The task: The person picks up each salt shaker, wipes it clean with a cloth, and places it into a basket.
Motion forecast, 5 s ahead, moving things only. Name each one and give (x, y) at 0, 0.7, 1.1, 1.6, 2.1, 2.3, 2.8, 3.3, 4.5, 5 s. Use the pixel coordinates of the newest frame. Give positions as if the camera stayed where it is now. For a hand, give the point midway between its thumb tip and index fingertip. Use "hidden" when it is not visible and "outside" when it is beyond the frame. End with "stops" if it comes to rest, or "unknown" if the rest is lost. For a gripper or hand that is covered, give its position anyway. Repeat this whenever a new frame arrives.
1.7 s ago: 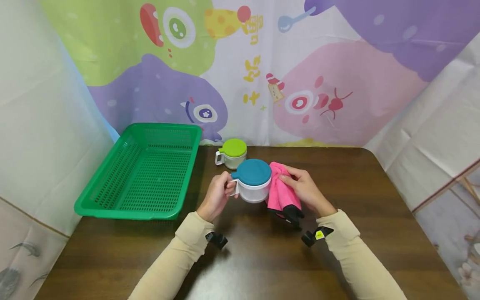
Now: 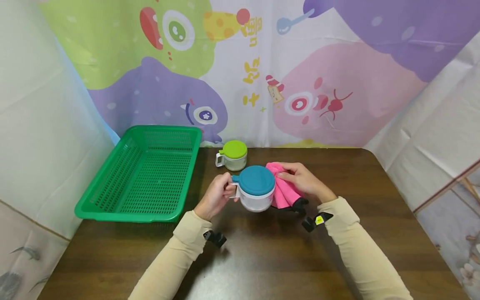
salt shaker with blue lid: (257, 188) (259, 192) (258, 191) (258, 191) (256, 190) (255, 189) (252, 188) (252, 188) (258, 198) (260, 204)
pink cloth with black edge: (285, 188) (285, 188) (285, 188) (286, 191) (287, 194) (287, 195) stops
left hand: (227, 183) (230, 183) (230, 184) (230, 185) (229, 184) (228, 184) (226, 184) (226, 184) (229, 190) (232, 193)
right hand: (270, 169) (268, 169) (269, 169) (272, 170) (275, 172) (276, 173) (276, 177) (275, 177) (274, 177) (271, 180)

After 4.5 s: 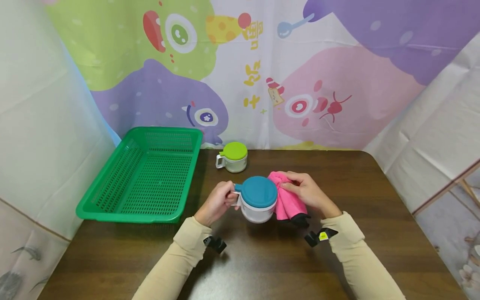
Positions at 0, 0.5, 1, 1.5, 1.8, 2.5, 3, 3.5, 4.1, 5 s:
salt shaker with blue lid: (258, 199) (261, 205) (263, 209) (260, 207) (259, 206) (259, 219) (260, 225) (261, 228) (260, 225) (258, 216)
pink cloth with black edge: (289, 200) (289, 200) (288, 201) (288, 201) (287, 201) (285, 208) (283, 211) stops
left hand: (230, 191) (232, 194) (234, 195) (232, 194) (231, 194) (232, 199) (235, 203) (237, 204) (236, 202) (233, 197)
right hand: (274, 178) (271, 181) (268, 182) (269, 182) (271, 182) (264, 190) (259, 194) (256, 198) (255, 198) (263, 193)

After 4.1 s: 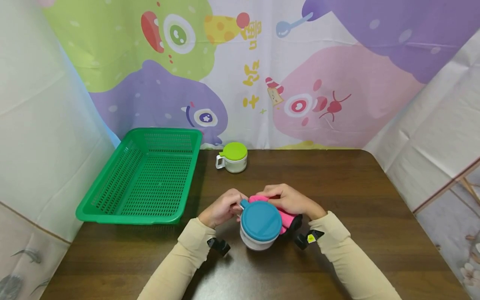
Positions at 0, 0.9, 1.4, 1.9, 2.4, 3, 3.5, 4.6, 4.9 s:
salt shaker with blue lid: (260, 225) (258, 216) (257, 214) (257, 216) (260, 221) (261, 222) (260, 213) (258, 201) (259, 197)
pink cloth with black edge: (283, 215) (286, 214) (286, 210) (285, 207) (285, 207) (281, 209) (284, 204) (286, 199) (287, 198)
left hand: (236, 202) (233, 197) (232, 195) (231, 196) (235, 199) (236, 201) (234, 195) (231, 188) (231, 185)
right hand: (255, 198) (263, 193) (266, 189) (267, 187) (264, 188) (257, 191) (264, 185) (271, 177) (274, 176)

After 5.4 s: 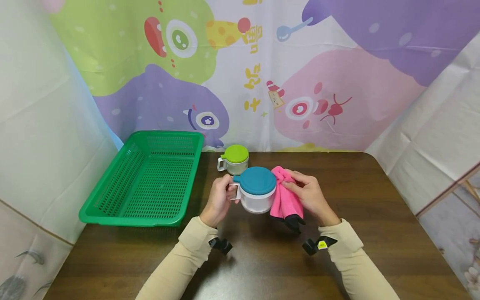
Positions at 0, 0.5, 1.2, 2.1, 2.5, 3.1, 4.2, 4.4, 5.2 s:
salt shaker with blue lid: (257, 189) (255, 185) (254, 186) (258, 193) (259, 195) (259, 196) (259, 200) (259, 201) (263, 206)
pink cloth with black edge: (287, 198) (285, 199) (287, 198) (297, 192) (296, 191) (294, 198) (286, 205) (285, 206) (286, 201)
left hand: (229, 184) (229, 183) (229, 185) (232, 190) (234, 191) (235, 193) (237, 195) (239, 196) (242, 200)
right hand: (278, 175) (278, 176) (277, 176) (284, 172) (279, 175) (273, 186) (263, 191) (261, 192) (261, 186)

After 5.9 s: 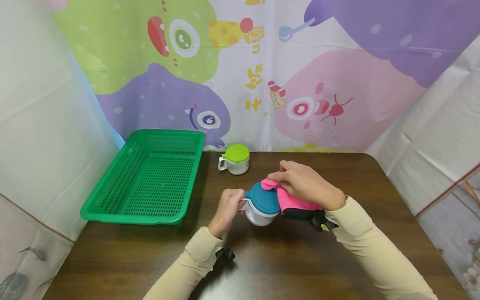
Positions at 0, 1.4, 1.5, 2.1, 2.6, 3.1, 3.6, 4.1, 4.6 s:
salt shaker with blue lid: (263, 204) (255, 200) (254, 199) (256, 201) (258, 204) (260, 208) stops
pink cloth with black edge: (295, 199) (294, 208) (293, 208) (286, 212) (284, 211) (283, 207) (286, 205) (291, 206) (292, 208)
right hand: (269, 181) (274, 193) (273, 194) (264, 196) (262, 195) (260, 190) (262, 188) (268, 185) (270, 187)

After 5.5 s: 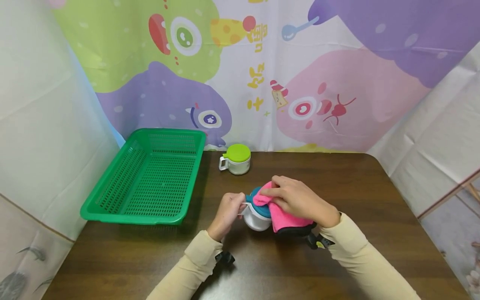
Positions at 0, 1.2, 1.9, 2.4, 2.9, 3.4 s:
salt shaker with blue lid: (259, 209) (256, 199) (253, 195) (253, 191) (252, 190) (247, 187)
left hand: (240, 201) (236, 195) (231, 194) (228, 192) (226, 190) (222, 186)
right hand: (264, 196) (268, 194) (275, 190) (279, 188) (282, 188) (283, 188)

